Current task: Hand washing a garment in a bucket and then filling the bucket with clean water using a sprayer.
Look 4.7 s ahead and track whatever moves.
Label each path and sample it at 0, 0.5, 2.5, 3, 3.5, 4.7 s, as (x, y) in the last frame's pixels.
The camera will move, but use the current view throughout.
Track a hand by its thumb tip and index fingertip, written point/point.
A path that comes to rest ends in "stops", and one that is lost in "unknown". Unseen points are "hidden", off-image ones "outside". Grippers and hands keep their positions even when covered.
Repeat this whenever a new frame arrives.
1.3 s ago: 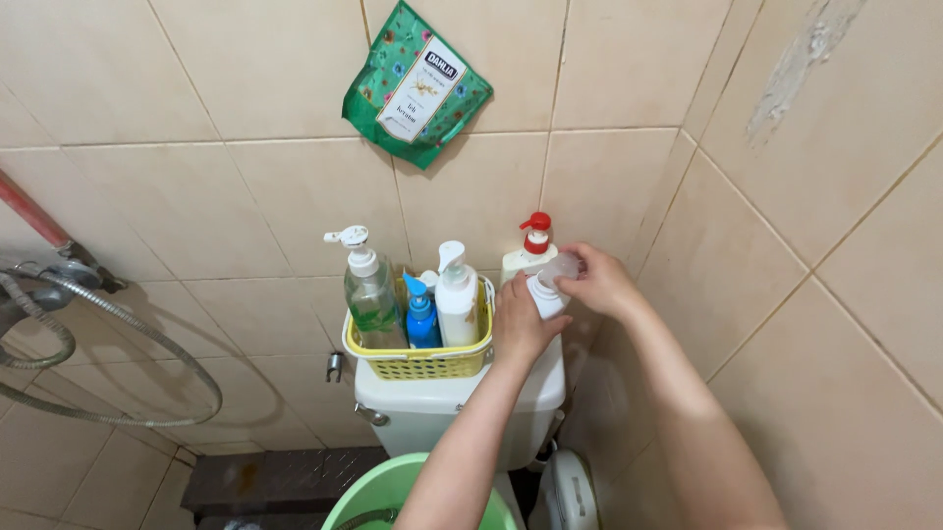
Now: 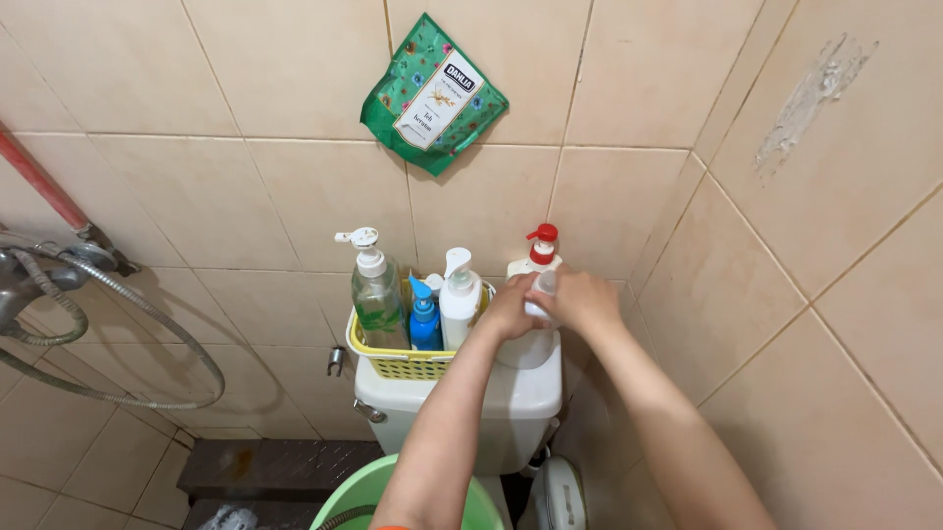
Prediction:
translucent bottle cap: (545, 283) (549, 284) (569, 273) stops
green plastic bucket: (401, 511) (401, 511) (401, 511) outside outside outside
left hand: (548, 330)/(540, 273) (549, 326)/(538, 273) outside outside outside outside

